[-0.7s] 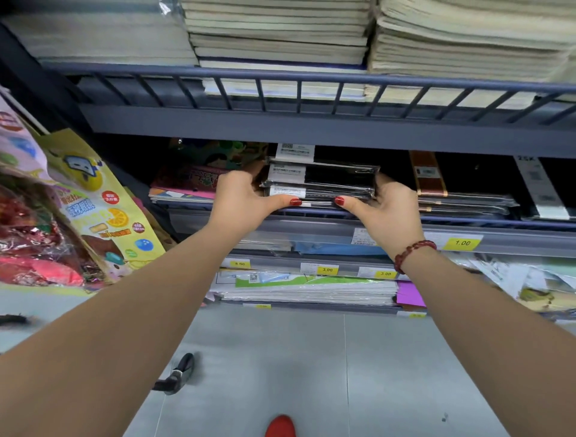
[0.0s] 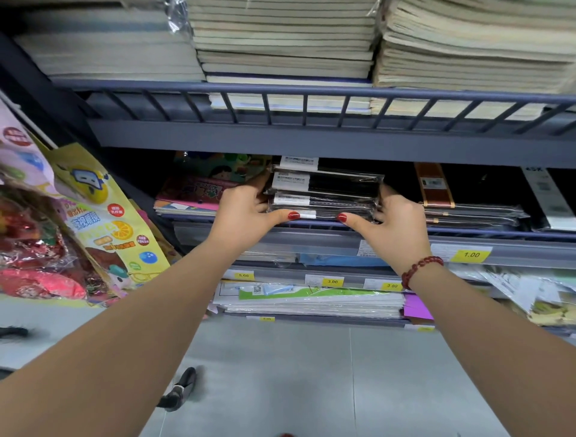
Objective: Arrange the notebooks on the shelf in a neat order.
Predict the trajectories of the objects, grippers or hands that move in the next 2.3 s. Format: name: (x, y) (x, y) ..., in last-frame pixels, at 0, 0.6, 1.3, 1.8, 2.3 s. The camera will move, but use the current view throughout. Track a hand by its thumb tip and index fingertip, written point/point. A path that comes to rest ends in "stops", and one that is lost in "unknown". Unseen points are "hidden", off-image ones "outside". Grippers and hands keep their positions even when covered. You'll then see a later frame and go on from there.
left hand: (295, 213)/(279, 193) (293, 205)/(268, 172) (290, 192)/(271, 195) (287, 193)/(274, 200) (288, 209)/(269, 192)
right hand: (337, 212)/(368, 187) (341, 206)/(384, 165) (350, 200)/(386, 161) (354, 201)/(376, 171) (368, 229)/(385, 190)

